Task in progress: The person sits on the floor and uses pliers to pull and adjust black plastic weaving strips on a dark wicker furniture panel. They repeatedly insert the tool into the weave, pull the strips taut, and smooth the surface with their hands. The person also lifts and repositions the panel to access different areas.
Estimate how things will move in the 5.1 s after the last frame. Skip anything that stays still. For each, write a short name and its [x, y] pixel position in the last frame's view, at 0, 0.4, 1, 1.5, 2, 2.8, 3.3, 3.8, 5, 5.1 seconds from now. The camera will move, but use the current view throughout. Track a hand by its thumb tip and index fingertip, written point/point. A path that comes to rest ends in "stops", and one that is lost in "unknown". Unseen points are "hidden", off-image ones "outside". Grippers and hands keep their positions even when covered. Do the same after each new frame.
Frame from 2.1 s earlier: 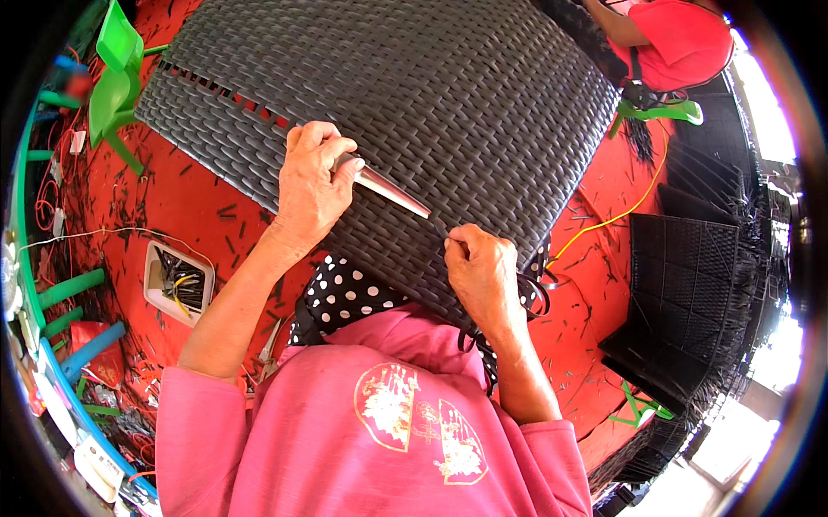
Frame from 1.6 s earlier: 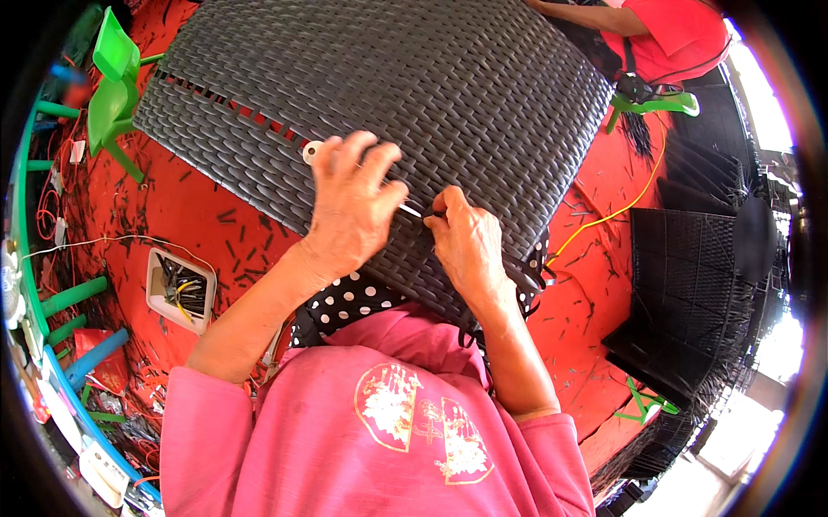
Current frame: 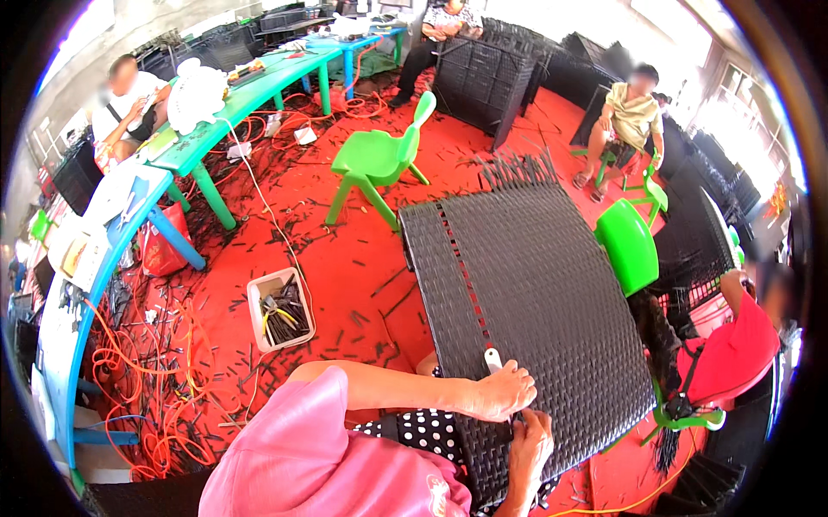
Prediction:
tapered metal weaving tool: [497, 370] [496, 378] [503, 358] [486, 355] [491, 357] [485, 357] [494, 356] [497, 351] [492, 356] [489, 357]
black plastic weaving strip: [520, 416] [534, 407] [550, 427] [551, 425] [551, 424] [513, 418] [510, 414] [510, 416] [506, 415] [506, 411]
left hand: [509, 407]/[519, 397] [487, 368]/[491, 359] [497, 329]/[489, 329] [480, 325]/[471, 325] [493, 328]/[485, 327] [488, 325]/[481, 326] [498, 323]/[490, 323] [504, 319]/[497, 319] [499, 330]/[491, 332] [494, 331]/[487, 334]
right hand: [517, 426]/[524, 417] [530, 416]/[519, 417] [546, 431]/[535, 424] [545, 434]/[535, 426] [545, 434]/[555, 421] [516, 426]/[519, 423] [512, 422]/[512, 428] [513, 423]/[512, 430] [506, 420]/[514, 416] [504, 416]/[514, 412]

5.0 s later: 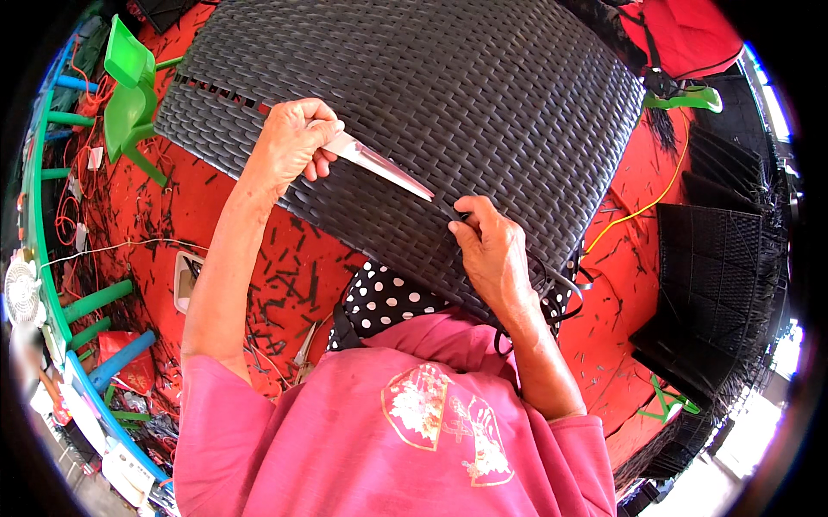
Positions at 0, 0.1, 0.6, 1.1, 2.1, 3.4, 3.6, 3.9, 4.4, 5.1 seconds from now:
tapered metal weaving tool: [366, 159] [365, 162] [366, 164] [367, 162] [358, 160] [275, 154] [279, 151] [293, 137] [316, 137] [304, 139]
black plastic weaving strip: [453, 215] [448, 211] [458, 214] [439, 197] [416, 191] [445, 154] [450, 157] [447, 155] [432, 144] [464, 143]
left hand: [344, 122]/[338, 133] [340, 129]/[336, 140] [340, 131]/[336, 141] [341, 130]/[339, 139] [340, 135]/[341, 141] [226, 135]/[228, 138] [232, 133]/[233, 135] [261, 110]/[261, 119] [286, 106]/[287, 112] [258, 106]/[260, 110]
right hand: [457, 223]/[464, 208] [450, 219]/[460, 204] [471, 223]/[472, 214] [454, 207]/[453, 199] [436, 205]/[430, 182] [436, 158]/[448, 157] [450, 155]/[450, 163] [453, 160]/[447, 148] [440, 149]/[437, 150] [476, 152]/[472, 156]

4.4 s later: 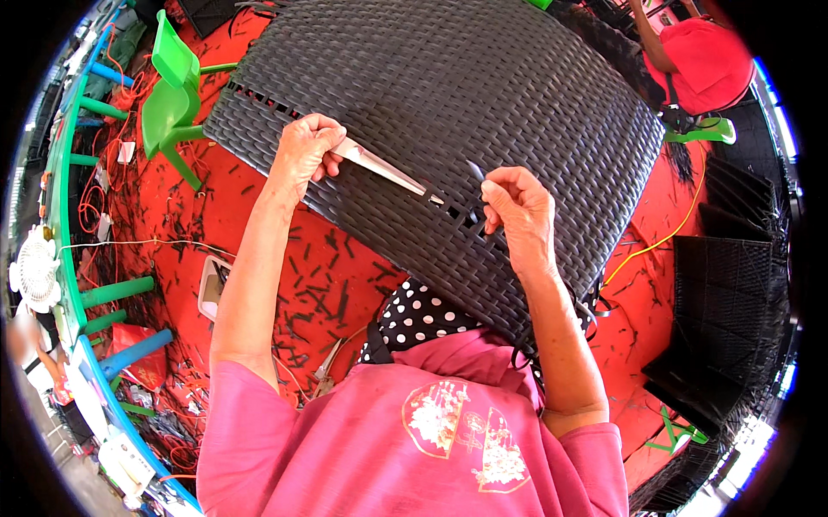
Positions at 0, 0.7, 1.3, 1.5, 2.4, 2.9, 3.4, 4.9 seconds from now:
tapered metal weaving tool: [369, 160] [360, 162] [371, 176] [382, 173] [386, 171] [383, 172] [383, 169] [330, 151]
black plastic weaving strip: [480, 177] [508, 179] [509, 207] [504, 210] [458, 217] [451, 213] [441, 195] [479, 167]
left hand: [342, 128]/[342, 134] [317, 125]/[318, 129] [315, 141]/[314, 139] [338, 135]/[338, 136] [354, 138]/[352, 144] [353, 139]/[352, 145] [357, 143]/[358, 146] [294, 118]/[294, 117]
right hand: [486, 182]/[483, 183] [518, 187]/[514, 191] [517, 216]/[512, 219] [509, 219]/[505, 221] [468, 226]/[469, 226] [458, 217]/[465, 219] [445, 199]/[444, 173] [481, 171]/[470, 163]

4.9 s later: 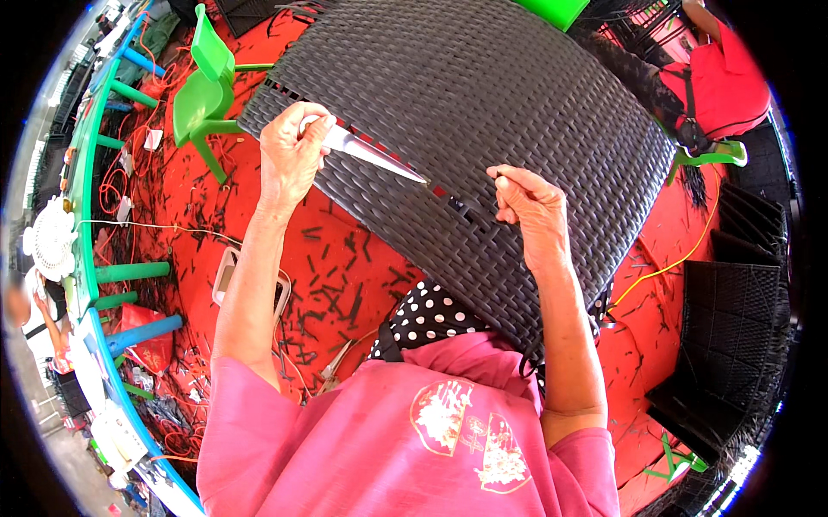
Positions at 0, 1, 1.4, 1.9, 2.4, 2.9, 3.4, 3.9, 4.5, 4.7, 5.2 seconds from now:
tapered metal weaving tool: [364, 150] [382, 153] [381, 154] [381, 154] [386, 155] [361, 157] [361, 157] [380, 156] stops
black plastic weaving strip: [498, 176] [450, 194] [447, 193] [455, 187] [472, 171] [452, 183] [469, 171] [456, 206] [451, 203] [446, 198] [426, 182]
left hand: [332, 118]/[331, 117] [358, 118]/[360, 123] [357, 122]/[359, 127] [360, 124]/[360, 129] [368, 129]/[365, 130] [459, 202]/[459, 188] [380, 191]/[367, 174] [350, 129]/[343, 126] [349, 129]/[345, 125] [350, 130]/[346, 129] [356, 134]/[352, 132]
right hand: [500, 179]/[490, 172] [454, 191]/[463, 195] [451, 190]/[460, 193] [459, 174]/[463, 171] [476, 174]/[467, 165] [446, 190]/[447, 173] [481, 184]/[477, 193] [464, 203]/[469, 214] [460, 203]/[465, 214] [453, 199]/[463, 208] [435, 186]/[432, 174]

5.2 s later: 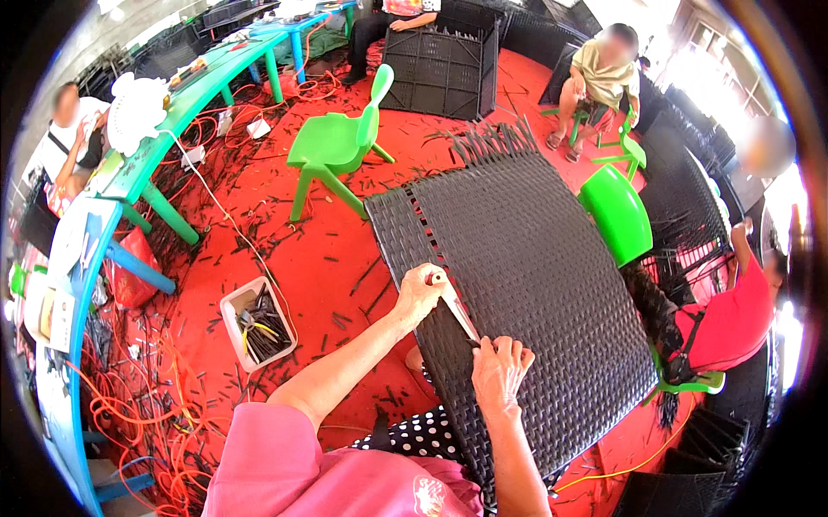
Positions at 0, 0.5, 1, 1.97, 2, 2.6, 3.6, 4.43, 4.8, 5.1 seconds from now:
tapered metal weaving tool: [455, 306] [449, 298] [429, 271] [449, 279] [449, 278] [447, 282] [449, 284] [446, 279] [423, 251] [426, 247]
black plastic weaving strip: [479, 345] [484, 340] [506, 324] [482, 338] [482, 338] [477, 338] [470, 331] [463, 313] [493, 292] [502, 312]
left hand: [446, 281]/[444, 277] [430, 268]/[429, 262] [404, 235]/[405, 231] [434, 238]/[437, 236] [434, 236]/[437, 234] [436, 244]/[437, 245] [440, 247]/[439, 246] [436, 250]/[439, 250] [393, 215]/[397, 210] [405, 209]/[409, 204]
right hand: [483, 351]/[485, 341] [497, 322]/[500, 327] [515, 322]/[507, 316] [488, 343]/[486, 348] [488, 343]/[486, 348] [481, 344]/[482, 351] [474, 334]/[481, 336] [465, 313]/[468, 312] [494, 286]/[492, 287] [502, 314]/[496, 310]

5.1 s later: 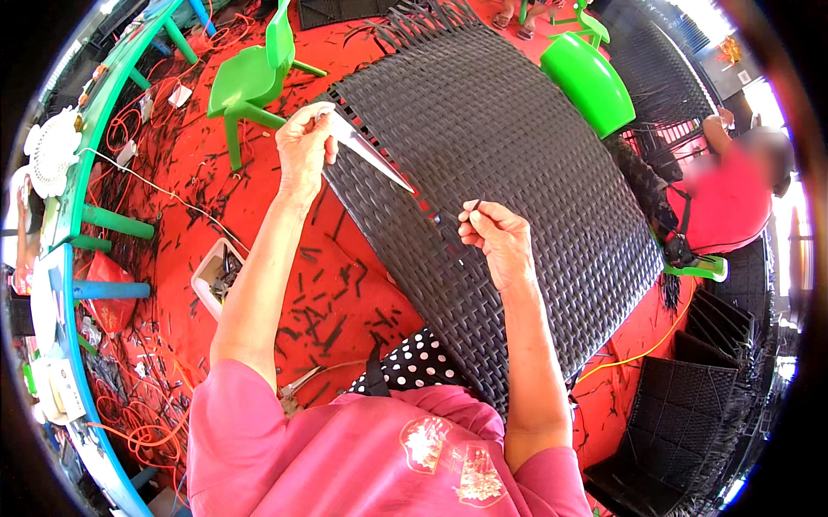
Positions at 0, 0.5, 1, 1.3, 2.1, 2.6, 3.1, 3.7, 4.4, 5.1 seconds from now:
tapered metal weaving tool: [365, 150] [383, 159] [395, 157] [397, 158] [370, 163] [359, 163] [343, 155] [336, 158] stops
black plastic weaving strip: [475, 207] [434, 210] [429, 211] [428, 207] [418, 188] [434, 166] [420, 167] [418, 166] [419, 176] [422, 187]
left hand: [331, 114]/[335, 107] [359, 122]/[364, 125] [377, 118]/[379, 120] [377, 122]/[378, 122] [337, 138]/[341, 133] [317, 138]/[321, 134] [296, 133]/[300, 128] [286, 133]/[290, 128] [284, 132]/[288, 127] [281, 137]/[285, 132]
right hand: [476, 209]/[468, 205] [439, 216]/[438, 211] [434, 217]/[436, 220] [433, 210]/[438, 207] [421, 181]/[423, 176] [435, 166]/[428, 160] [425, 168]/[416, 167] [421, 171]/[414, 169] [424, 181]/[417, 178] [423, 193]/[416, 198]

